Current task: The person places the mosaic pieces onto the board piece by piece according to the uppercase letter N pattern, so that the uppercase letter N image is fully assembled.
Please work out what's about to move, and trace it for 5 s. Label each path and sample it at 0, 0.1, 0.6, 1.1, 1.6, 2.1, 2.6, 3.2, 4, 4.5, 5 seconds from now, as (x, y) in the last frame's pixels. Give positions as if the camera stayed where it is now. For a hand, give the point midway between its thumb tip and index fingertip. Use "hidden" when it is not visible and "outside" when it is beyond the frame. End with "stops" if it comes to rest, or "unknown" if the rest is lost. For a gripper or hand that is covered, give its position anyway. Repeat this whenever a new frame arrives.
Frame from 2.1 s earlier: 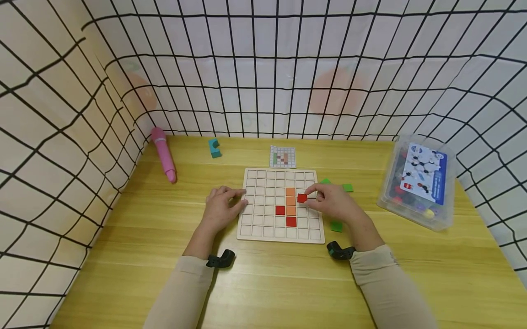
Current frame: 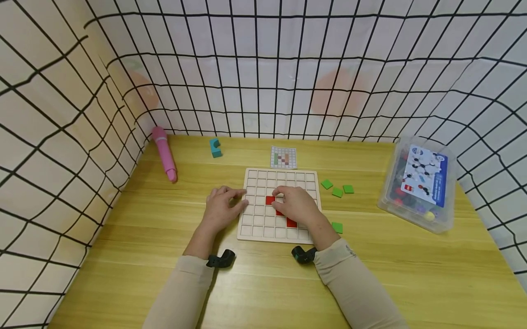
green square tile: (337, 228) (337, 228) (337, 227) (337, 227) (337, 226) (336, 222) (336, 222) (331, 216) (304, 204) (285, 196) (271, 193)
right hand: (276, 200) (276, 200) (294, 200) (322, 208) (335, 224) (338, 222) (342, 223) (335, 217) (309, 205) (290, 198) (276, 194)

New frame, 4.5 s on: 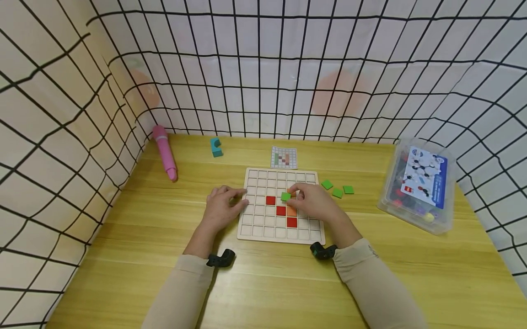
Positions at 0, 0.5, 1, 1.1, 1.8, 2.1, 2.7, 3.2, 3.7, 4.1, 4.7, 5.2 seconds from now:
green square tile: (286, 196) (271, 193) (263, 190) stops
right hand: (291, 198) (276, 194) (268, 189) (268, 189) (277, 188) (296, 186) (325, 187) (339, 190) stops

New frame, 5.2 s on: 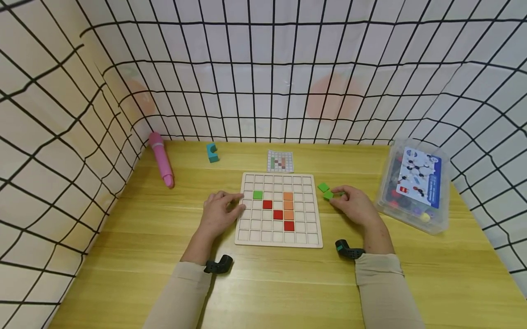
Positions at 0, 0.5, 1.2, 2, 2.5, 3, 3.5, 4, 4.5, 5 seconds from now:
green square tile: (328, 195) (313, 195) (290, 202) (263, 205) (258, 204) stops
right hand: (334, 195) (319, 196) (294, 202) (269, 206) (264, 204) (263, 203) (284, 193) (323, 187) (347, 189) (341, 193)

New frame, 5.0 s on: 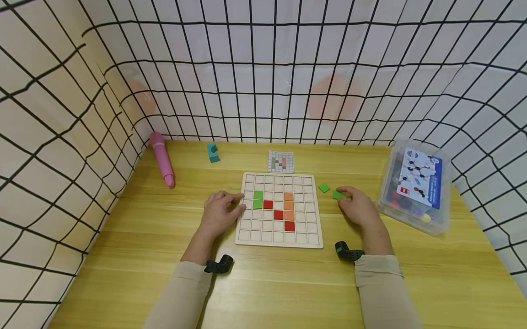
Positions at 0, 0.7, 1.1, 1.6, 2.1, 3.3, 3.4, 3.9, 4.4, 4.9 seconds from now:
green square tile: (338, 195) (336, 196) (336, 195) (332, 193) (309, 197) (269, 212) (266, 213) (257, 214) stops
right hand: (341, 194) (343, 196) (343, 196) (337, 193) (315, 197) (275, 215) (272, 215) (264, 214) (263, 214) (266, 211)

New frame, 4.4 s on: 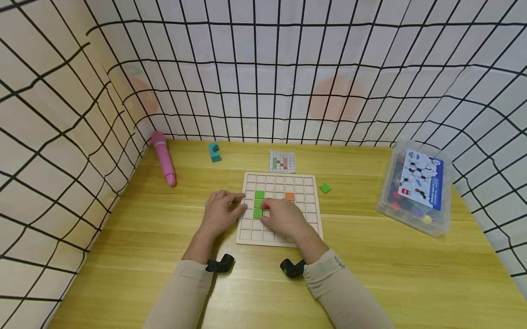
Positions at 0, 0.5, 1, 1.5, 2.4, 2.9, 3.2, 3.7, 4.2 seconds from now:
right hand: (264, 214) (267, 210) (290, 195) (318, 186) (329, 189) (331, 189) (331, 189) (332, 189) (328, 185)

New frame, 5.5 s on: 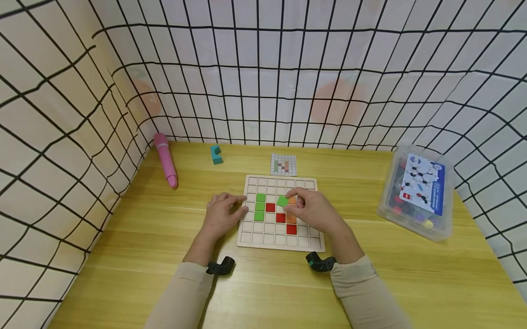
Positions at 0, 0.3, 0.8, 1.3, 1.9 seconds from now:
green square tile: (282, 201) (273, 209) (261, 225) stops
right hand: (288, 204) (278, 212) (266, 226) stops

